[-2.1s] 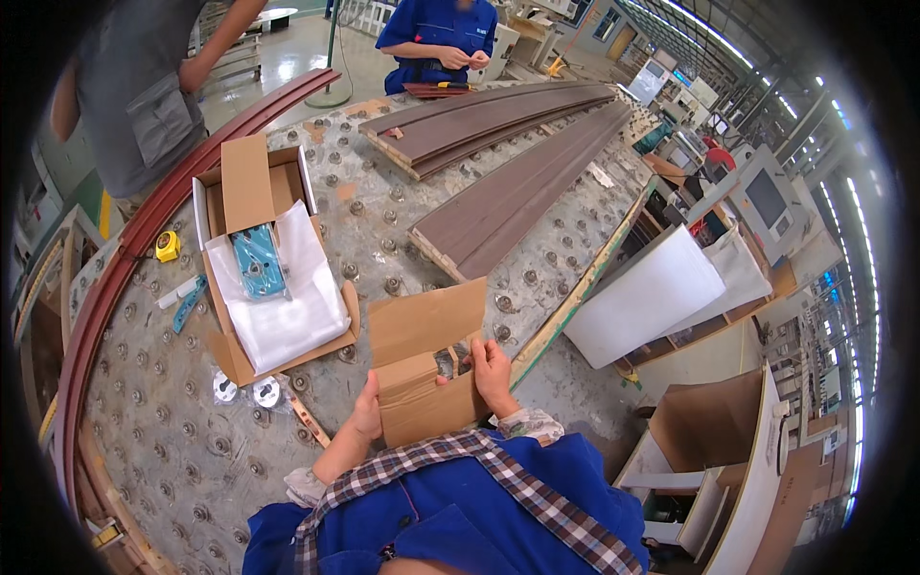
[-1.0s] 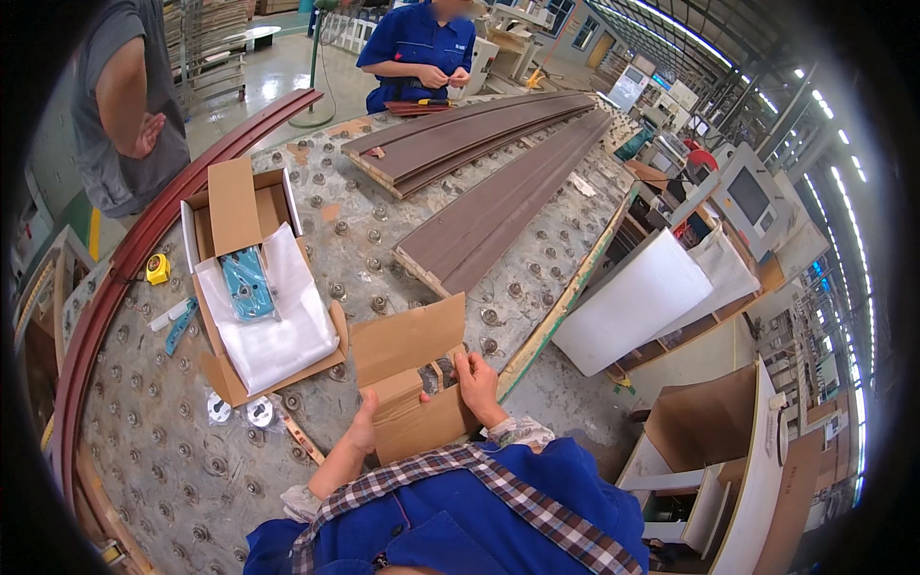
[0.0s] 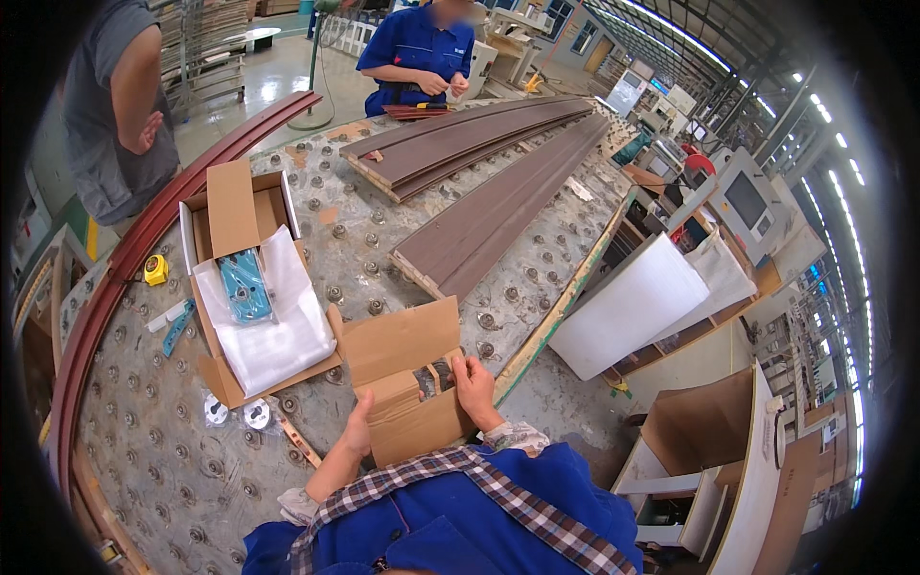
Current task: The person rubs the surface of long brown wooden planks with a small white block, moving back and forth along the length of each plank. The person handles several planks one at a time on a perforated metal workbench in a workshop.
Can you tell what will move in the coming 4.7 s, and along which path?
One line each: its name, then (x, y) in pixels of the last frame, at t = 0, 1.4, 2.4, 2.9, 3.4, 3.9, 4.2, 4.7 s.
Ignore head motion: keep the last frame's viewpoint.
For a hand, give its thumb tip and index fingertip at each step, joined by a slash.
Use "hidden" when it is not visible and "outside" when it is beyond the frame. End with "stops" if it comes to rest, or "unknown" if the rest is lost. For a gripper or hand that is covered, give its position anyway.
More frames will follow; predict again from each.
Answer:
brown cardboard packaging insert: (407, 382) (387, 378) (380, 374) (377, 372) stops
left hand: (367, 388)/(404, 384) (336, 372)/(389, 366) (331, 373)/(382, 363) (329, 372)/(378, 361) (333, 371)/(377, 362) stops
right hand: (455, 358)/(457, 369) (433, 331)/(484, 286) (423, 335)/(469, 289) (417, 338)/(465, 291) (415, 341)/(461, 296) (415, 343)/(455, 298) (415, 343)/(455, 298) (419, 339)/(463, 295)

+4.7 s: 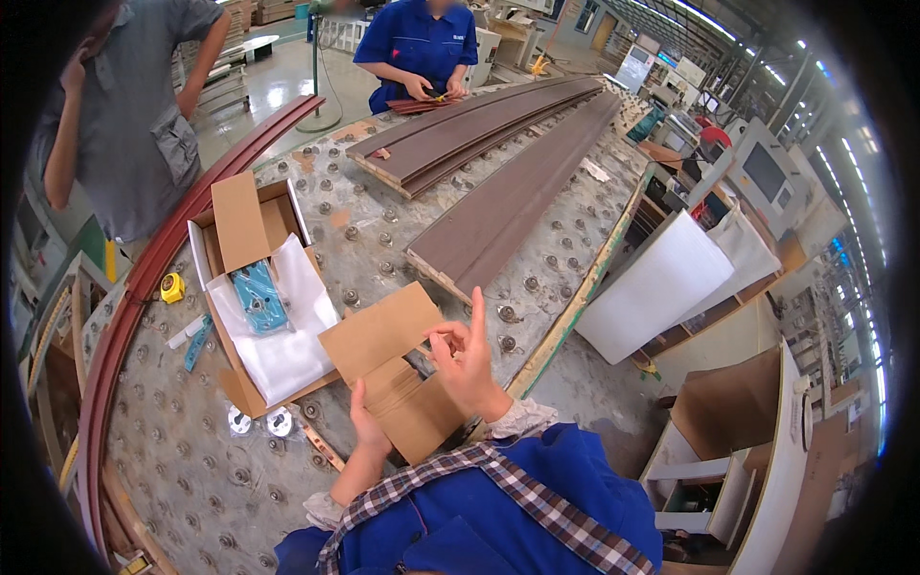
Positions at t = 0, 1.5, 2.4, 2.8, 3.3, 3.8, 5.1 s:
brown cardboard packaging insert: (395, 371) (396, 369) (396, 367) (406, 367) (424, 365) (441, 378) (477, 388)
left hand: (357, 380)/(392, 364) (358, 382)/(379, 369) (351, 381)/(372, 366) (350, 380)/(370, 369) (391, 374)/(394, 373) (407, 380)/(406, 371) (428, 390)/(432, 385)
right hand: (436, 339)/(479, 292) (445, 349)/(459, 324) (447, 348)/(459, 324) (456, 346)/(472, 321) (476, 335)/(474, 329) (478, 333)/(474, 327) (513, 318)/(486, 317)

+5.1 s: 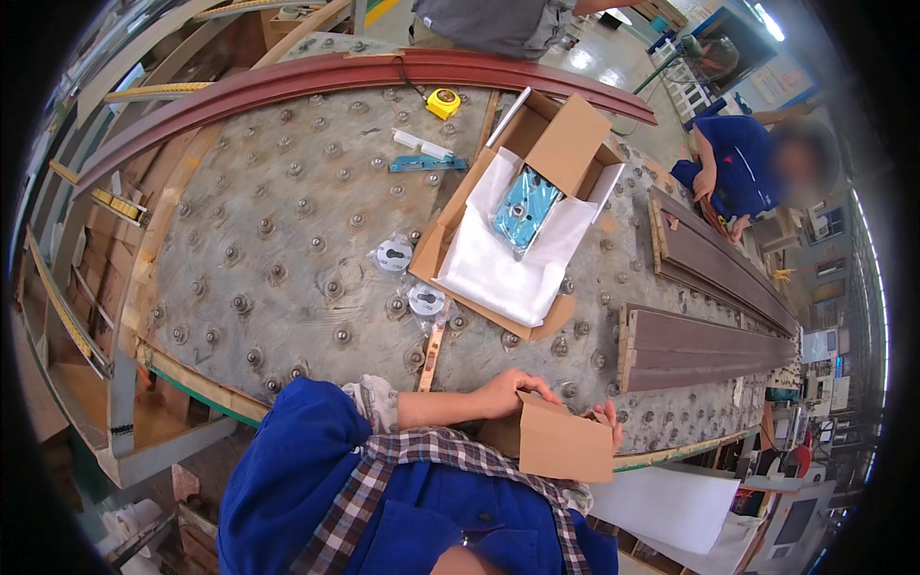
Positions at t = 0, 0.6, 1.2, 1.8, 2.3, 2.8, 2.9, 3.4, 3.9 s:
brown cardboard packaging insert: (561, 438) (561, 397) (559, 386) (520, 343) (564, 334) (571, 246) (507, 257) stops
left hand: (539, 404)/(547, 405) (517, 345)/(528, 343) (541, 379)/(539, 377) (521, 373)/(524, 356) (525, 384)/(523, 383) (539, 408)/(539, 399) (541, 409)/(542, 400) (545, 412)/(539, 409) (540, 401)/(539, 396)
right hand: (626, 425)/(612, 402) (610, 421)/(614, 404) (597, 423)/(607, 404) (533, 403)/(554, 381) (567, 389)/(557, 384) (590, 302)/(586, 304) (589, 278)/(613, 272) (485, 90)/(488, 93) (498, 122)/(503, 123)

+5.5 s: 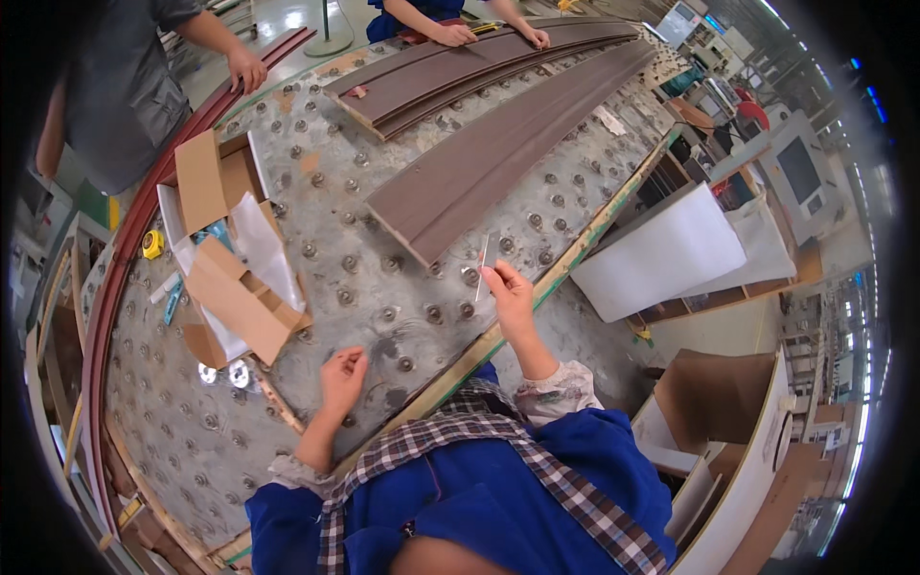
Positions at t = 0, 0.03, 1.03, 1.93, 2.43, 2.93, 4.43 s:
small metal scraper blade: (487, 262) (494, 258) (527, 165) (433, 263) (536, 159) (456, 231) (430, 267)
left hand: (362, 358)/(361, 353) (362, 355)/(361, 351) (406, 182)/(385, 197) stops
right hand: (481, 272)/(478, 256) (490, 265)/(490, 247) (530, 173)/(526, 161) (449, 268)/(441, 246) (536, 170)/(535, 159) (473, 235)/(465, 219) (451, 269)/(439, 254)

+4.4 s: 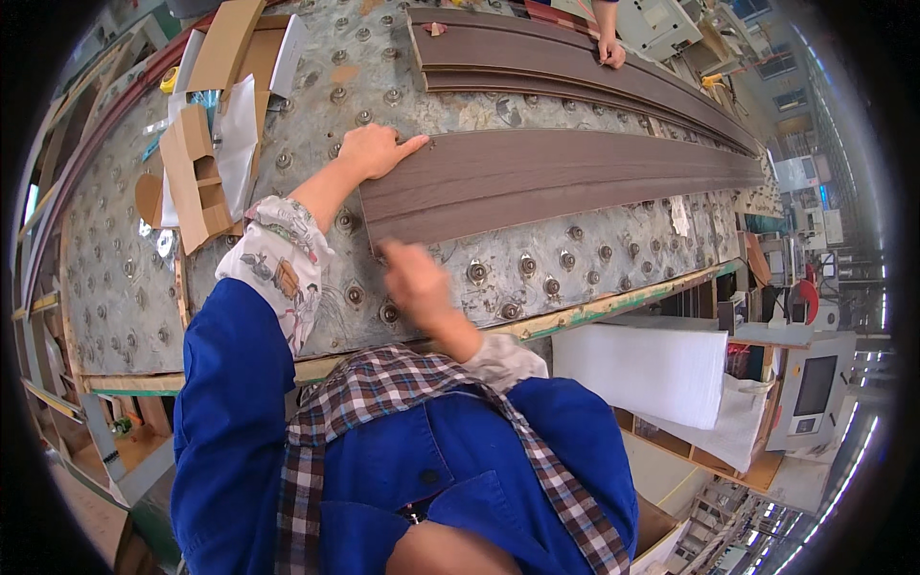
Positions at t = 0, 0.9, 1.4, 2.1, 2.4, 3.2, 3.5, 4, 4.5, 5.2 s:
small metal scraper blade: (381, 249) (538, 206) (541, 215) (520, 215) (338, 276) (422, 226) (570, 201) (670, 187) (535, 208) (662, 187)
left hand: (425, 143)/(395, 149) (422, 141)/(387, 147) (422, 141)/(385, 150) (425, 140)/(388, 153) (425, 140)/(388, 153) (415, 137)/(384, 146) (406, 137)/(380, 141) (388, 135)/(368, 119) (467, 130)/(424, 136) (471, 135)/(430, 139)
right hand: (403, 263)/(398, 241) (541, 217)/(546, 204) (539, 225)/(542, 214) (514, 228)/(518, 214) (360, 294)/(348, 269) (431, 246)/(431, 226) (574, 210)/(579, 199) (670, 194)/(673, 188) (539, 224)/(546, 203) (658, 195)/(660, 188)

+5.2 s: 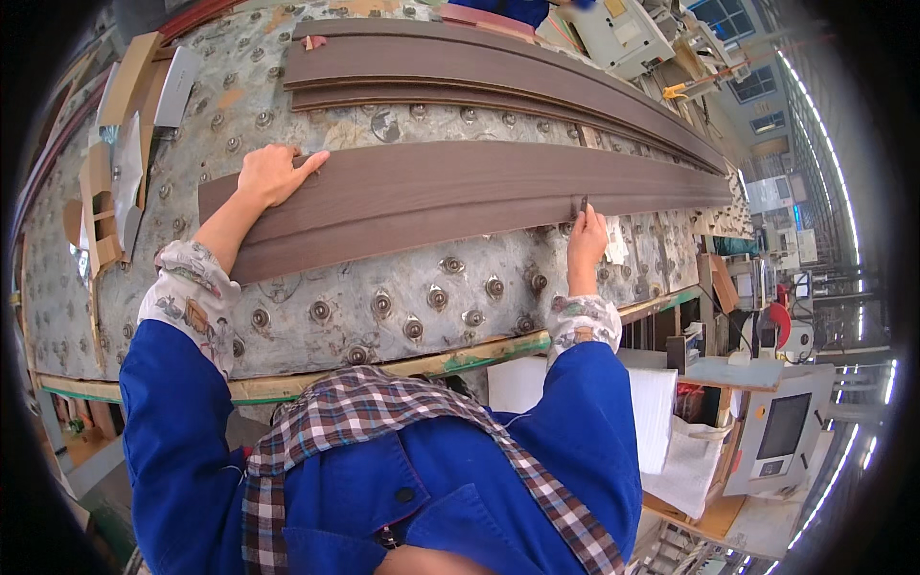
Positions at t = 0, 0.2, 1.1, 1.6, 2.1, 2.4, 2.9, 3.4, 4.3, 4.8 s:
small metal scraper blade: (584, 206) (530, 218) (502, 289) (497, 290) (495, 287) (493, 288) (495, 289) (497, 292) (402, 223) (588, 206)
left hand: (323, 158)/(294, 163) (326, 158)/(293, 166) (305, 149)/(295, 137) (484, 258)/(500, 220) (472, 250)/(482, 242) (428, 259)/(435, 252) (479, 249)/(486, 242) (354, 280)/(364, 265) (356, 169)/(337, 134) (354, 174)/(333, 139)
right hand: (579, 215)/(582, 207) (528, 226)/(533, 216) (496, 299)/(500, 290) (494, 300)/(497, 291) (492, 298)/(497, 290) (491, 299)/(495, 292) (490, 299)/(495, 292) (496, 299)/(500, 291) (412, 239)/(415, 227) (586, 213)/(590, 208)

